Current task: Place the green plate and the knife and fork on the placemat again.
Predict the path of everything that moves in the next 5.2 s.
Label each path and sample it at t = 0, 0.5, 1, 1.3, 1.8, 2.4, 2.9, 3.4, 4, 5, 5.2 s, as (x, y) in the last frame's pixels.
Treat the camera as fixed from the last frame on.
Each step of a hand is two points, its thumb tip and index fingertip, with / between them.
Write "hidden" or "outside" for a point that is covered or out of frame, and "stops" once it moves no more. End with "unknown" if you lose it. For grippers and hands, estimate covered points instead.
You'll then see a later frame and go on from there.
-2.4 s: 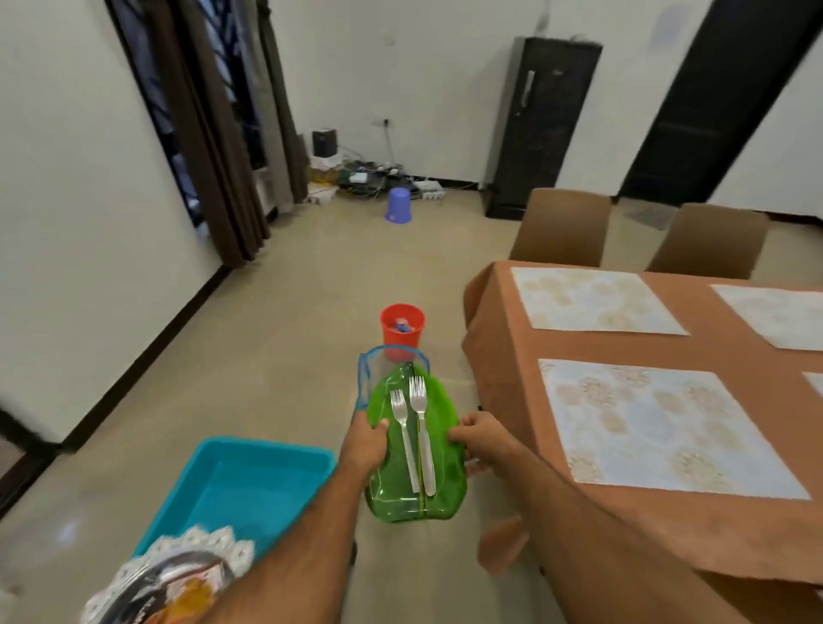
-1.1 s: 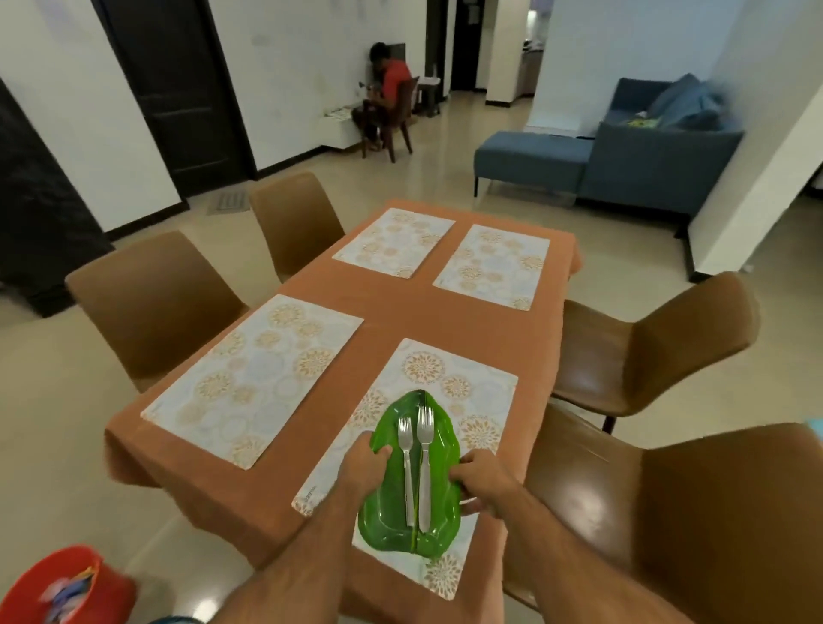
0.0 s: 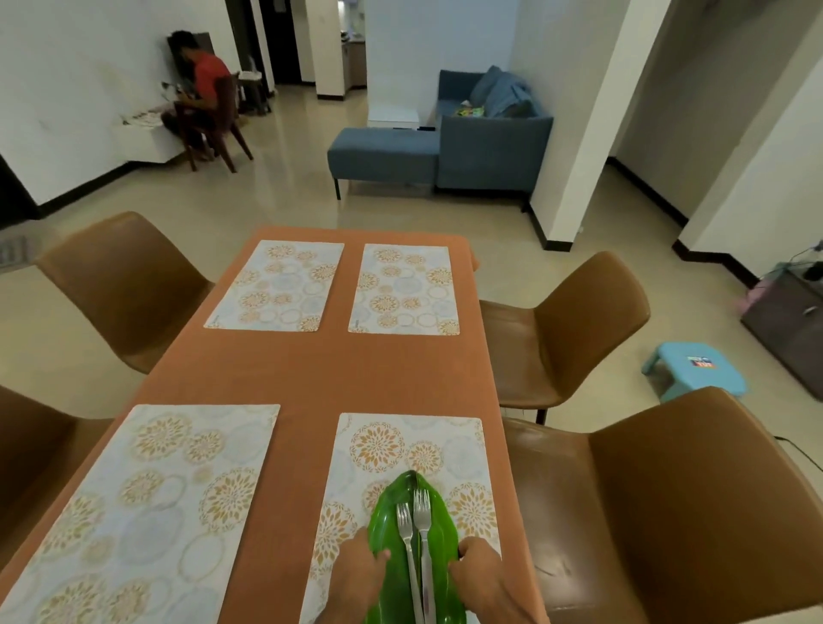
green leaf-shaped plate: (414, 556) (410, 530) (408, 530) (408, 540) (368, 564) (265, 581) (153, 554) (130, 547) (124, 541) (88, 551) (90, 549)
silver fork: (426, 551) (422, 532) (421, 530) (423, 537) (384, 547) (283, 557) (183, 540) (164, 536) (162, 524) (141, 522) (143, 499)
silver fork: (410, 560) (407, 537) (405, 537) (407, 545) (367, 559) (261, 574) (151, 547) (128, 540) (125, 532) (93, 539) (94, 540)
left hand: (385, 547)/(371, 532) (384, 537)/(375, 519) (386, 542)/(371, 513) (385, 541)/(372, 516) (334, 557)/(332, 530) (221, 583)/(226, 558) (110, 544)/(122, 527) (78, 536)/(103, 526) (89, 513)/(87, 504) (40, 532)/(40, 521) (44, 532)/(45, 522)

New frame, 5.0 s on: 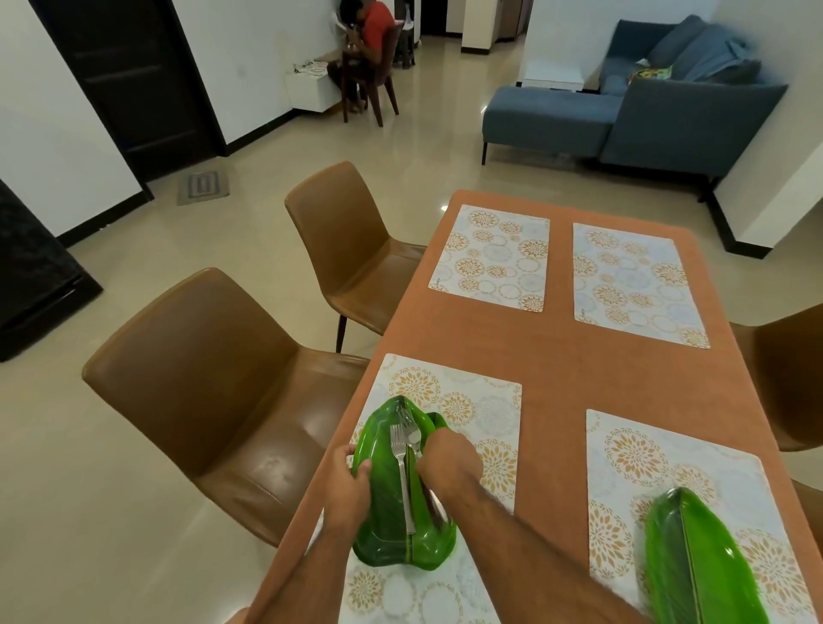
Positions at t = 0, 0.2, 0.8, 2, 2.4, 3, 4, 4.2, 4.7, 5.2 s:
green leaf-shaped plate: (400, 486) (398, 485) (385, 474) (505, 494) (575, 518) (622, 539) outside outside outside outside
silver fork: (424, 470) (423, 448) (438, 403) (443, 406) stops
silver fork: hidden (415, 477) (400, 465) (550, 433) (662, 459) (672, 474) (682, 477) stops
silver fork: (403, 477) (400, 477) (386, 470) (503, 488) (575, 512) (622, 533) outside outside outside hidden
left hand: (365, 459)/(358, 447) (365, 459)/(358, 449) (352, 449)/(350, 438) (467, 471)/(454, 457) (537, 496)/(526, 482) (583, 508)/(573, 493) outside outside outside outside
right hand: (434, 460)/(431, 459) (440, 447)/(432, 450) (457, 401)/(445, 400) (573, 442)/(576, 440) (703, 468)/(695, 465) (730, 476)/(704, 469) outside outside unknown

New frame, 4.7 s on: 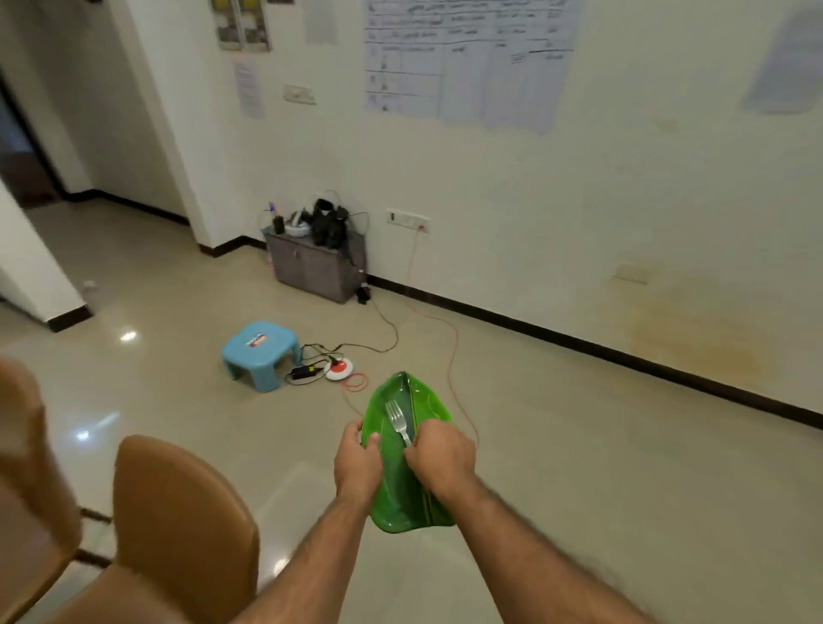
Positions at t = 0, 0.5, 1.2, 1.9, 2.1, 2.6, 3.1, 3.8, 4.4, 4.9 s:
green leaf-shaped plate: (406, 455) (457, 431) (359, 332) (209, 267) (164, 264) (20, 271) outside outside outside outside
silver fork: (408, 441) (467, 409) (366, 312) (210, 262) (163, 258) (18, 266) outside outside outside outside
silver fork: hidden (464, 424) (360, 327) (205, 267) (158, 264) (13, 273) outside outside outside outside
left hand: (375, 435)/(375, 424) (434, 408)/(436, 397) (334, 328)/(331, 324) (182, 275)/(177, 273) (138, 276)/(132, 270) outside outside outside outside outside
right hand: (417, 448)/(419, 450) (465, 416)/(468, 425) (370, 319)/(370, 320) (217, 245)/(217, 246) (167, 257)/(175, 252) (29, 265)/(34, 256) outside outside outside outside

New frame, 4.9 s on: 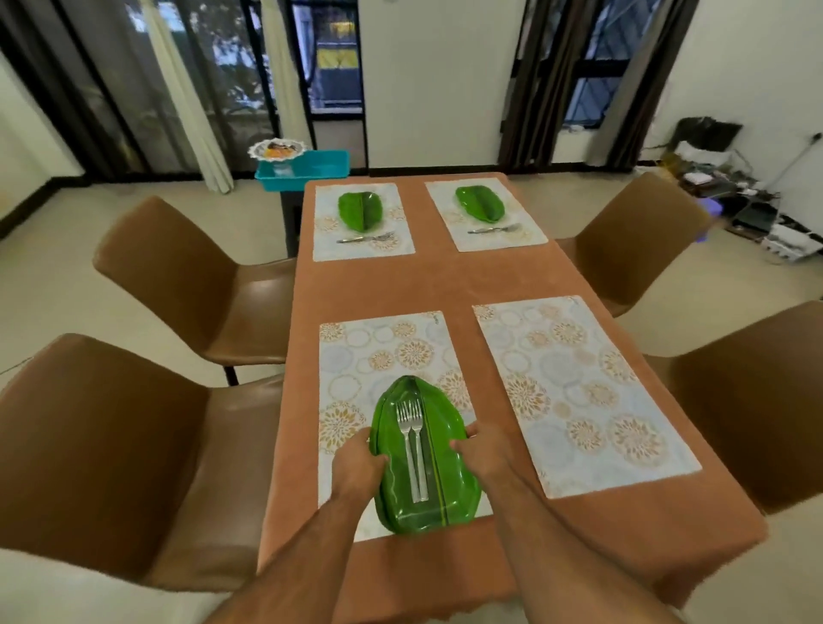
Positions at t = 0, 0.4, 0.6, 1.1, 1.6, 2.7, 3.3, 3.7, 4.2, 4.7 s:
green leaf-shaped plate: (426, 458) (410, 422) (408, 413) (431, 414) (560, 391) (589, 385) stops
green leaf-shaped plate: (385, 453) (372, 426) (370, 416) (383, 413) (394, 410) stops
silver fork: (419, 449) (404, 419) (404, 409) (420, 411) (547, 388) (571, 385) (552, 328) stops
silver fork: (409, 450) (397, 415) (396, 405) (415, 407) (548, 383) (578, 378) (559, 340) (542, 340) (453, 341) (390, 334)
left hand: (384, 461)/(384, 440) (373, 427)/(374, 408) (365, 415)/(369, 396) (360, 412)/(356, 397) (519, 373)/(516, 377) (570, 384)/(571, 393) (549, 354)/(563, 358) (538, 353)/(548, 355) (457, 355)/(458, 353) (393, 372)/(386, 372)
right hand: (451, 442)/(459, 440) (435, 413)/(443, 417) (432, 404)/(440, 407) (451, 407)/(464, 404) (577, 387)/(599, 386) (580, 390)/(586, 395) (571, 316)/(559, 317) (533, 328)/(532, 332) (462, 352)/(462, 349) (404, 330)/(395, 336)

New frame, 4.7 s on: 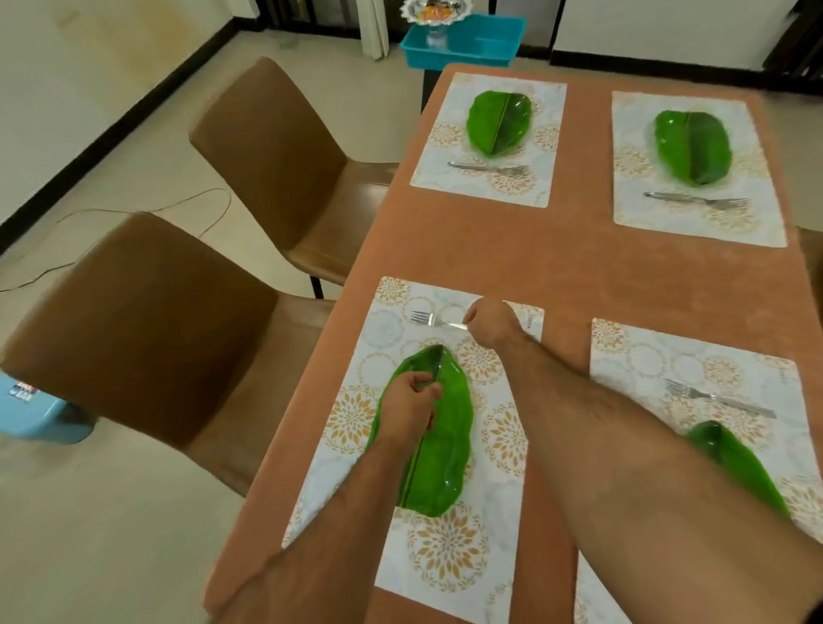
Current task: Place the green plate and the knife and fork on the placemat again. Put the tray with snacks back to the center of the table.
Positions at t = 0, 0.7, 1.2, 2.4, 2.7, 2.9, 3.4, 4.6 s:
left hand: (436, 385)/(430, 378) (406, 441)/(397, 426) outside/(151, 590) outside outside outside outside outside
right hand: (479, 324)/(466, 327) (452, 408)/(438, 398) (189, 600)/(196, 601) outside outside outside (30, 26)/(65, 15) outside

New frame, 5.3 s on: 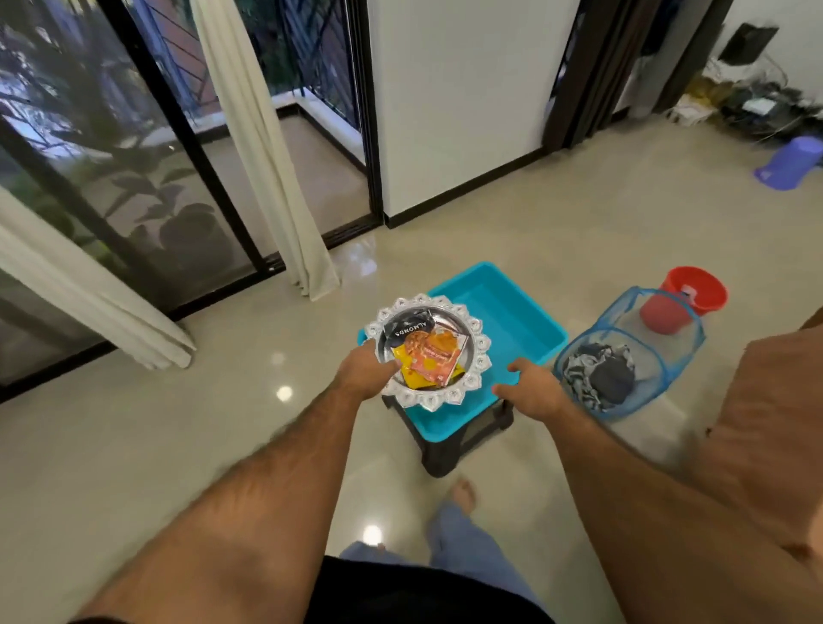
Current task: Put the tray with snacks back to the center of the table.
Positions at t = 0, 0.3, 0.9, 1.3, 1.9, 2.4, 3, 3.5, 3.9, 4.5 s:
ornate silver tray with snack packets: (427, 350) (425, 351) (429, 352) (510, 316) outside outside outside outside outside outside
left hand: (400, 360)/(385, 344) (387, 339)/(362, 334) (373, 339)/(376, 339) (439, 277)/(448, 271) (779, 341)/(795, 331) outside outside outside outside outside
right hand: (493, 386)/(510, 370) (484, 353)/(504, 340) (478, 344)/(498, 335) (579, 336)/(602, 323) outside outside outside outside outside outside

